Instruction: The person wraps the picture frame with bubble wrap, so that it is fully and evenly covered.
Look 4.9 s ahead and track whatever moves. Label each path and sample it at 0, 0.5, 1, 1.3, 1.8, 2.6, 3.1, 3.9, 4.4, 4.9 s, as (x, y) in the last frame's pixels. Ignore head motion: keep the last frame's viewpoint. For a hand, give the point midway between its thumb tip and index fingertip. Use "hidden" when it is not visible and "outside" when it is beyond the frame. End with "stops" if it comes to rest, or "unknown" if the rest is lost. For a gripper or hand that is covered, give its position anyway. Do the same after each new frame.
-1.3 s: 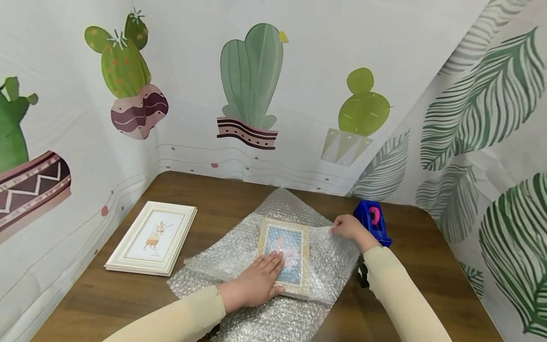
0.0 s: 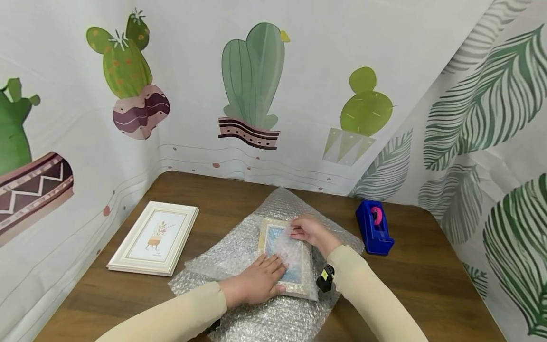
left hand: (287, 280) (285, 279) (287, 279) (285, 281) (286, 278) (284, 278) (272, 276) (225, 275) (229, 287) (242, 279)
right hand: (291, 224) (289, 226) (290, 226) (290, 226) (303, 228) unknown

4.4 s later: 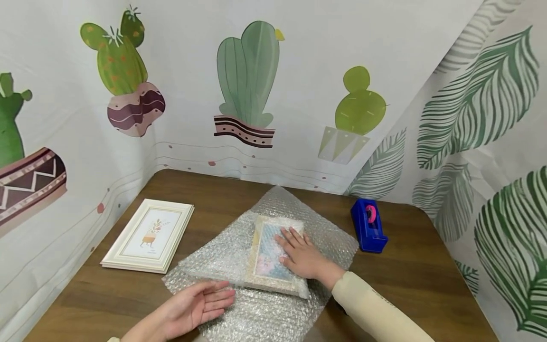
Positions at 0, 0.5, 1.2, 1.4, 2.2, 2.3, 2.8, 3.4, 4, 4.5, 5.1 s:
left hand: (224, 283) (236, 276) (229, 246) (247, 246) (280, 268) (279, 270) (273, 268) (290, 288) (275, 253) (261, 216) (263, 216)

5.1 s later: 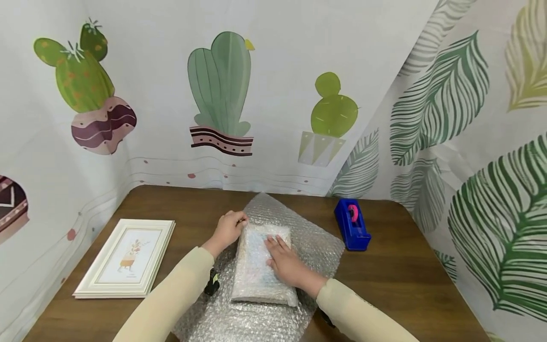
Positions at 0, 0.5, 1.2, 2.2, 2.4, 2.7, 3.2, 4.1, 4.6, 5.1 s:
left hand: (248, 224) (247, 226) (250, 236) (264, 284) (268, 289) (277, 297) stops

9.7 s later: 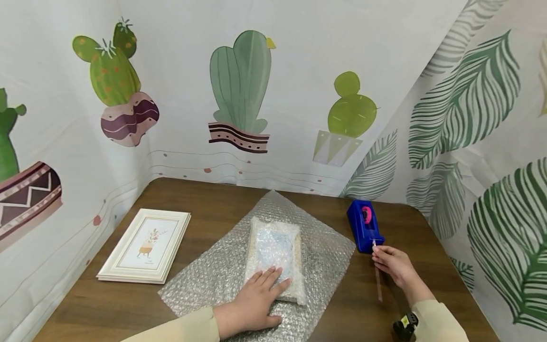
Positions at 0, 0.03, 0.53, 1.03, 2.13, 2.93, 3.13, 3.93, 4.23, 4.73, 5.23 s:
strip of clear tape: (378, 275) (377, 275) (376, 271) (373, 272) (351, 250) (273, 259) (268, 262) (264, 263) stops
right hand: (374, 250) (374, 250) (371, 250) (368, 253) (345, 234) (270, 256) (265, 260) (259, 264) (261, 263) (264, 261) (263, 258)

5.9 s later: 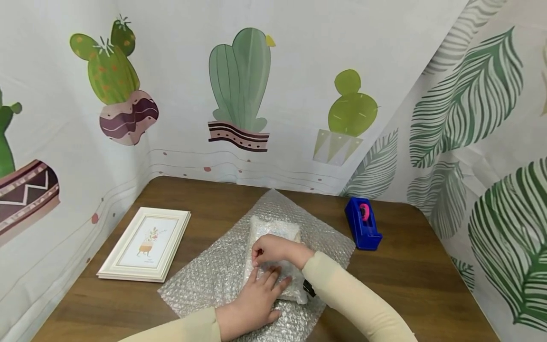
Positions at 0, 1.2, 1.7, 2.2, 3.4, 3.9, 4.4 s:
strip of clear tape: (256, 265) (267, 252) (267, 252) (267, 252) hidden hidden hidden
left hand: (287, 297) (288, 298) (287, 298) (287, 298) (285, 296) (282, 297) (248, 260)
right hand: (255, 266) (283, 239) (286, 237) (284, 235) (288, 250) (299, 269) (299, 269)

